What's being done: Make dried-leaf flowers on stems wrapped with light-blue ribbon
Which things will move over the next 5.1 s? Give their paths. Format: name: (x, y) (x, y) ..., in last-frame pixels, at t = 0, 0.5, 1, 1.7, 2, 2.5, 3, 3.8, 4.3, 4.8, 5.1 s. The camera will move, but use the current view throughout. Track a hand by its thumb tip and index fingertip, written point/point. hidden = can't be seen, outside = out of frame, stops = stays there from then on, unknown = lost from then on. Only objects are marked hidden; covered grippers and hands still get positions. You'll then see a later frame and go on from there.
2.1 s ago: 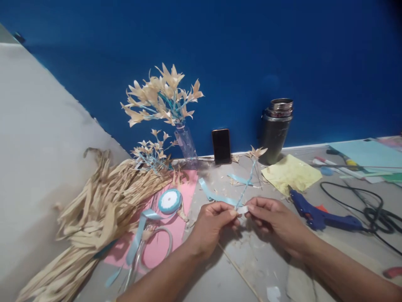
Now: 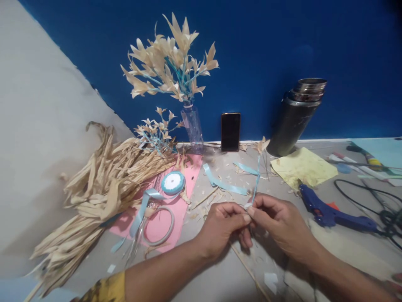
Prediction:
dried-leaf flower on light-blue wrapped stem: (258, 177) (257, 175) (257, 177) (257, 175) (257, 175) (252, 175) (249, 179) (256, 190) (259, 189) (248, 188) (248, 188)
left hand: (253, 217)/(251, 225) (253, 218)/(249, 224) (249, 214)/(247, 221) (252, 217)/(248, 224) (250, 216)/(247, 223) (245, 211)/(245, 218) (246, 213)/(246, 221) (249, 216)/(249, 222) (254, 221)/(256, 230) (250, 217)/(245, 222) (251, 219)/(245, 221)
right hand: (249, 209)/(256, 221) (249, 210)/(256, 224) (251, 202)/(250, 212) (248, 208)/(252, 219) (248, 206)/(251, 221) (250, 199)/(248, 211) (248, 202)/(246, 209) (253, 199)/(255, 213) (255, 196)/(260, 209) (247, 206)/(247, 212) (245, 211)/(250, 219)

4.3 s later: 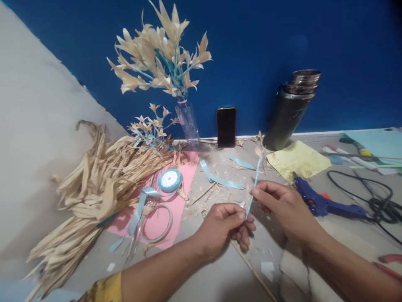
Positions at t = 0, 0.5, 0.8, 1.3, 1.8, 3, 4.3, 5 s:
dried-leaf flower on light-blue wrapped stem: (255, 183) (244, 181) (245, 182) (244, 169) (242, 181) (229, 190) (210, 187) (269, 134)
left hand: (250, 214)/(252, 222) (246, 210)/(242, 215) (247, 212)/(242, 214) (244, 211)/(239, 212) (237, 203)/(232, 200) (235, 201)/(230, 192) (228, 190)/(226, 196) (240, 192)/(240, 199)
right hand: (251, 189)/(256, 202) (243, 200)/(244, 206) (242, 204)/(246, 212) (258, 186)/(254, 191) (260, 188)/(257, 189) (256, 193)/(254, 194) (247, 207)/(247, 215) (269, 179)/(270, 186)

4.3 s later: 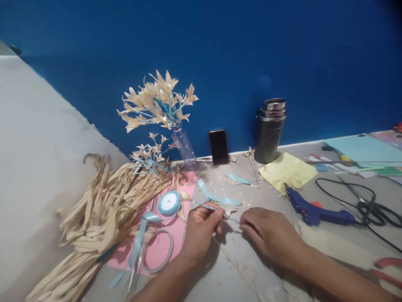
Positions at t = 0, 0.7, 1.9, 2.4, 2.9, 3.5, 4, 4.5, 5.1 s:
dried-leaf flower on light-blue wrapped stem: (207, 207) (249, 155) hidden (206, 149) stops
left hand: (224, 208)/(223, 215) (234, 210)/(235, 217) unknown
right hand: (245, 224)/(246, 232) (258, 194)/(260, 201) (250, 209)/(248, 216) (247, 214)/(246, 221) (245, 219)/(245, 224) (246, 221)/(245, 224) unknown

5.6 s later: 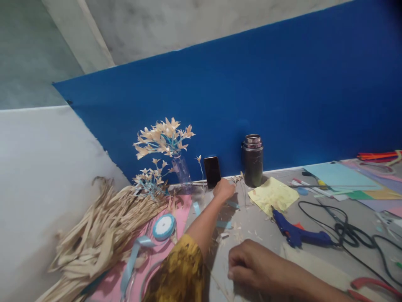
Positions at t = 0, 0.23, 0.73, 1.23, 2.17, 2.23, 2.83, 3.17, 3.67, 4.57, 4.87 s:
dried-leaf flower on light-blue wrapped stem: (202, 170) (200, 169) (200, 170) (205, 169) hidden hidden hidden (203, 186) (199, 184) stops
black smartphone: (212, 171) (213, 172) (212, 173) (213, 172) (236, 165) (238, 165) (259, 188) (254, 194) (244, 204) (244, 212) (242, 211)
left hand: (233, 186)/(230, 188) (211, 183)/(209, 177) (206, 177)/(207, 172) (202, 169)/(210, 168) unknown
right hand: (234, 279)/(239, 283) (237, 216)/(231, 215) (213, 174)/(214, 171) (217, 178)/(216, 170) (244, 159)/(227, 159) (247, 157)/(229, 158) (264, 181)/(248, 180) (260, 185)/(242, 186) (252, 194)/(235, 202) unknown

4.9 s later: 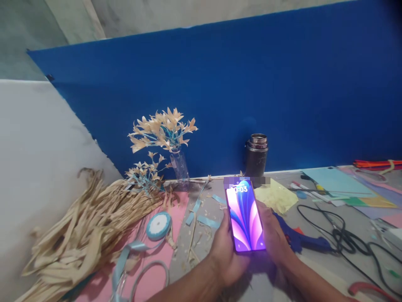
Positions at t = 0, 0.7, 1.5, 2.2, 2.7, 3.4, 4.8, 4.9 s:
black smartphone: (246, 215) (237, 214) (234, 211) (235, 214) (233, 211) (228, 208) stops
left hand: (229, 207)/(254, 208) (224, 204)/(246, 207) (225, 200)/(251, 205) (225, 204)/(243, 206) (222, 202)/(240, 206) (220, 200)/(235, 200) (219, 200)/(238, 206) (220, 201)/(237, 206)
right hand: (262, 208)/(245, 197) (242, 222)/(235, 207) (258, 195)/(243, 207) (239, 229)/(232, 210) (248, 219)/(241, 204) (243, 228)/(236, 217) (256, 211)/(246, 206) (257, 209)/(248, 204)

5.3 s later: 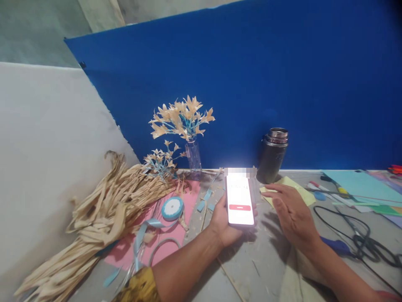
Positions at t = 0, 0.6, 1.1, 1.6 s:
black smartphone: (240, 198) (248, 205) (241, 193) (232, 160)
left hand: (233, 191)/(250, 198) (240, 196)/(262, 207) (226, 191)/(247, 196) (228, 210)/(249, 230)
right hand: (274, 199)/(263, 196) (261, 167)/(262, 184) (246, 155)/(255, 171) (236, 142)/(237, 144)

